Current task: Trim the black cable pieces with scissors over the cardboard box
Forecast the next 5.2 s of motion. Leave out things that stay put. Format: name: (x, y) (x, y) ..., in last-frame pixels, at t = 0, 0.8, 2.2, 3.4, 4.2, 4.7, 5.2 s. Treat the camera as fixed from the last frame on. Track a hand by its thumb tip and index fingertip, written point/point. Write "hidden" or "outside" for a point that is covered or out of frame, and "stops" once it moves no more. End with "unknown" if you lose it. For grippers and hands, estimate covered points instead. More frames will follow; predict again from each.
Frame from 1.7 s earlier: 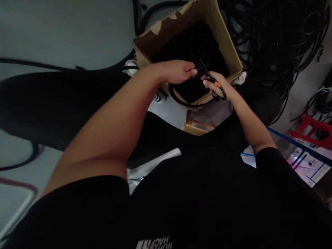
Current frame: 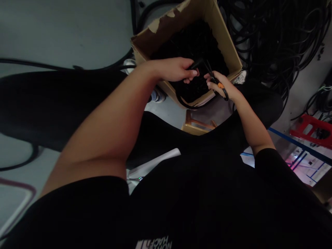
black scissors with orange handle accents: (214, 80) (210, 80) (212, 75) (215, 66) (213, 73) (212, 75) (212, 78)
left hand: (208, 77)/(200, 81) (204, 81)/(200, 82) (200, 66)/(195, 69) (211, 76)/(201, 70) (209, 62)/(195, 62) (207, 67)/(198, 67) (207, 70)/(197, 70)
right hand: (200, 83)/(201, 79) (196, 85)/(200, 80) (198, 76)/(201, 77) (203, 57)/(203, 64) (198, 78)/(199, 72) (196, 78)/(199, 73) (197, 78)/(199, 77)

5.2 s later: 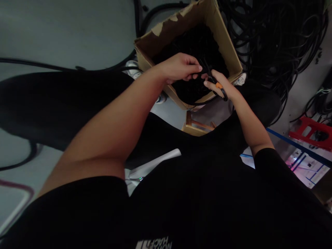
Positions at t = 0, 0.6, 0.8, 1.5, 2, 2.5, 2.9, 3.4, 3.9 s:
black scissors with orange handle accents: (213, 80) (214, 80) (214, 79) (211, 77) (211, 78) (210, 78) (211, 79) (213, 78) (215, 67)
left hand: (209, 72)/(198, 72) (208, 74)/(198, 75) (204, 68)/(195, 67) (202, 67)/(197, 68) (209, 67)/(198, 70) (212, 64)/(203, 65) (207, 65)/(195, 66) (205, 67)/(196, 69) (214, 68)/(200, 71)
right hand: (199, 80)/(199, 78) (197, 82)/(201, 82) (199, 80)/(199, 80) (196, 79)/(196, 74) (194, 82)/(198, 77) (195, 78)/(199, 78) (193, 75)/(197, 77) (200, 79)/(202, 81) (202, 64)/(203, 65)

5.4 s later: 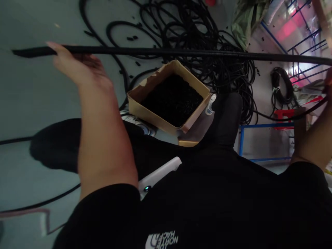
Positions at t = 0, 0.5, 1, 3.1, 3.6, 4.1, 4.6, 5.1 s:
black scissors with orange handle accents: hidden hidden (244, 109) (217, 91) (188, 99) (187, 100) (183, 102) (183, 103)
long black cable: (187, 53) (183, 78) (180, 95) (176, 146) (168, 143) (164, 141) (163, 145) (160, 144)

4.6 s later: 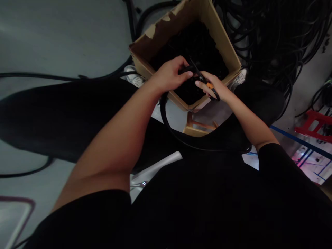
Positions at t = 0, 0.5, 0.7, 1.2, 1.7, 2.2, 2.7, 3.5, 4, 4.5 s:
long black cable: (170, 129) (166, 128) (165, 129) (163, 130) (173, 130) (177, 131) (174, 130) (172, 130) (181, 128) (190, 127)
left hand: (197, 74)/(187, 72) (198, 75)/(189, 79) (198, 73)/(188, 83) (199, 73)/(188, 86) (197, 64)/(191, 76) (204, 76)/(190, 82) (204, 77)/(191, 83) (195, 78)/(192, 77) unknown
right hand: (188, 79)/(189, 79) (184, 82)/(190, 79) (185, 85)/(192, 80) (189, 92)/(194, 87) (196, 84)/(196, 80) (188, 84)/(191, 80) (189, 84)/(194, 80) (188, 84)/(198, 84) (187, 86)/(193, 80) (189, 83)/(192, 68)

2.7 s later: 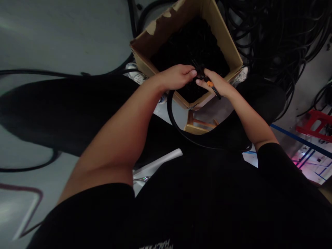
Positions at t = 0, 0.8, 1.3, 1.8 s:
long black cable: (175, 127) (173, 127) (182, 126) (191, 124)
left hand: (205, 74)/(192, 80) (196, 76)/(193, 75) unknown
right hand: (190, 82)/(195, 78) (189, 81)/(199, 82) (187, 83)/(194, 78) (190, 81)/(193, 65)

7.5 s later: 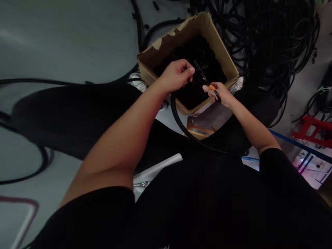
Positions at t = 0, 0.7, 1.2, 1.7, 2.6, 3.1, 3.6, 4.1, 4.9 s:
long black cable: (181, 126) (181, 128) (184, 127) (181, 127) (173, 128) (178, 130) (180, 131) (179, 129) (183, 129)
left hand: (197, 71)/(191, 73) (196, 71)/(190, 69) (204, 73)/(192, 70) (202, 72)/(192, 69) (199, 74)/(188, 76) (203, 79)/(189, 71) (206, 81)/(191, 72) (206, 80)/(190, 71) (198, 73)/(189, 67)
right hand: (192, 84)/(208, 90) (193, 94)/(206, 92) (193, 80)/(206, 88) (193, 80)/(208, 89) (194, 84)/(210, 90) (188, 88)/(202, 91) (189, 86)/(202, 91) (188, 78)/(203, 89) (194, 80)/(206, 87)

